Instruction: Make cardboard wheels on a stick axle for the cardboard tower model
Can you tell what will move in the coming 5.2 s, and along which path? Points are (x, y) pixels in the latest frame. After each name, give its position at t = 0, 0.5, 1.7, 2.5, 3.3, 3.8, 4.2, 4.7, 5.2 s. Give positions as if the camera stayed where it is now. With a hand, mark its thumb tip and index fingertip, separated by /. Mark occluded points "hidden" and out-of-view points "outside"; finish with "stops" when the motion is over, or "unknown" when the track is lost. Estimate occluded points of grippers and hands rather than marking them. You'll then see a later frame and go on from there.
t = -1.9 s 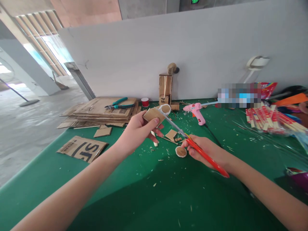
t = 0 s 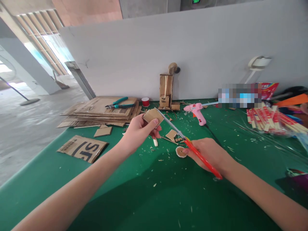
red and yellow scissors: (189, 142) (201, 128) (206, 130) (194, 130) (192, 134) (191, 136) stops
small rectangular cardboard piece: (153, 117) (154, 143) stops
small white-rimmed cardboard disc: hidden hidden (181, 134) (178, 142) (160, 113) (164, 114) (166, 114) (166, 115) (162, 113)
left hand: (159, 119)/(157, 123) (153, 126)/(146, 126) (173, 138)/(177, 140) (181, 143)/(181, 135) (162, 112)/(160, 115) (167, 114)/(162, 117) (168, 115)/(165, 118) (168, 115)/(166, 118) (165, 112)/(162, 116)
right hand: (182, 148)/(196, 156) (195, 131)/(198, 146) (187, 133)/(188, 141) (183, 144)/(186, 149) (187, 141)/(186, 143) (186, 145)/(184, 146) (184, 146)/(191, 151) (182, 145)/(193, 152) (183, 148)/(186, 149)

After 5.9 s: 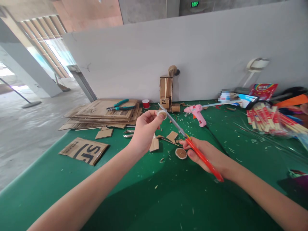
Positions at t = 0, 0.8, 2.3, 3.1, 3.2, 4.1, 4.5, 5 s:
right hand: (184, 151)/(184, 149) (184, 150)/(189, 154) (184, 150)/(186, 152) (185, 149)/(185, 150) (185, 149)/(186, 151) (182, 147)/(196, 155) (185, 146)/(186, 148) (184, 150)/(185, 148)

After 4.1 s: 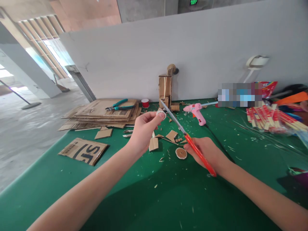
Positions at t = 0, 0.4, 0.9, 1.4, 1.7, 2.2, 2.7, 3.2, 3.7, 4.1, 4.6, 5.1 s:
right hand: (181, 146)/(195, 154) (184, 145)/(185, 147) (183, 149)/(184, 147) (183, 148)/(188, 150) (183, 148)/(187, 150) (181, 146)/(197, 154) (184, 146)/(188, 151) (184, 148)/(190, 153) (184, 148)/(191, 153) (184, 148)/(191, 153) (183, 147)/(193, 154) (182, 147)/(196, 154)

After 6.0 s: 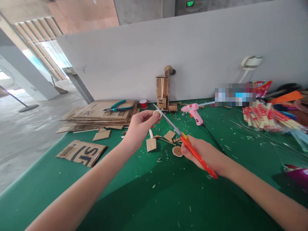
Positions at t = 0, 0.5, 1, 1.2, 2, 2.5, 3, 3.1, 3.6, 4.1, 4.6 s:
left hand: (160, 114)/(161, 117) (161, 114)/(160, 117) (161, 115)/(161, 117) (160, 115)/(160, 118) (160, 114)/(162, 117) (160, 115)/(161, 117) (159, 115)/(160, 117) (159, 115)/(160, 117) (157, 113)/(154, 114) (158, 114)/(155, 116) (160, 115)/(157, 116)

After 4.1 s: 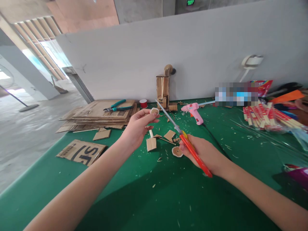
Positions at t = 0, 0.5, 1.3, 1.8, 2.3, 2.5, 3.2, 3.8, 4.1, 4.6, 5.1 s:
red and yellow scissors: (183, 138) (183, 139) (182, 139) (182, 139) (182, 140) (182, 140) (190, 131) (183, 128) (187, 123) stops
small white-rimmed cardboard disc: (154, 112) (155, 112) (157, 113) (156, 113) (156, 115) (156, 115) (153, 120) (165, 143) (165, 143) (166, 142) (172, 145)
left hand: (158, 113)/(155, 115) (159, 114)/(157, 115) (161, 115)/(158, 116) (160, 115)/(158, 115) (160, 117)/(161, 115) (160, 117)/(160, 116) (158, 122)/(155, 125) (162, 149)/(161, 138) (155, 146)/(159, 137) (165, 143)/(164, 141) (166, 141)/(169, 137)
right hand: (178, 146)/(185, 149) (177, 148)/(184, 151) (178, 147)/(187, 154) (184, 146)/(190, 152) (179, 148)/(190, 152) (178, 147)/(190, 152) (183, 135)/(193, 148) (186, 130)/(190, 130) (174, 135)/(171, 132) (169, 142)/(169, 142) (191, 131)/(191, 135)

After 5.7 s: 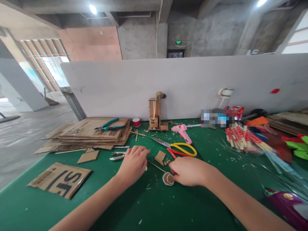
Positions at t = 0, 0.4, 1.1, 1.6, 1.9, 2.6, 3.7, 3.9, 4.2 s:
small white-rimmed cardboard disc: (169, 178) (167, 177) (168, 184) (165, 177) (156, 167) (156, 164) (158, 165) (158, 167) (160, 168)
metal hole punch pliers: (120, 155) (131, 152) (151, 152) (174, 137) (169, 150) (174, 166) (171, 168) stops
left hand: (144, 156)/(149, 153) (125, 156)/(128, 155) (156, 158)/(156, 153) (166, 177)/(167, 175) (157, 166)/(159, 166) (156, 163)/(158, 162) (155, 166)/(157, 164) (155, 168)/(157, 166) (153, 170)/(159, 168)
right hand: (178, 175)/(180, 179) (174, 175)/(177, 178) (153, 164)/(152, 154) (169, 140)/(175, 148) (170, 154)/(177, 156) (175, 169)/(180, 166) (175, 170)/(177, 164) stops

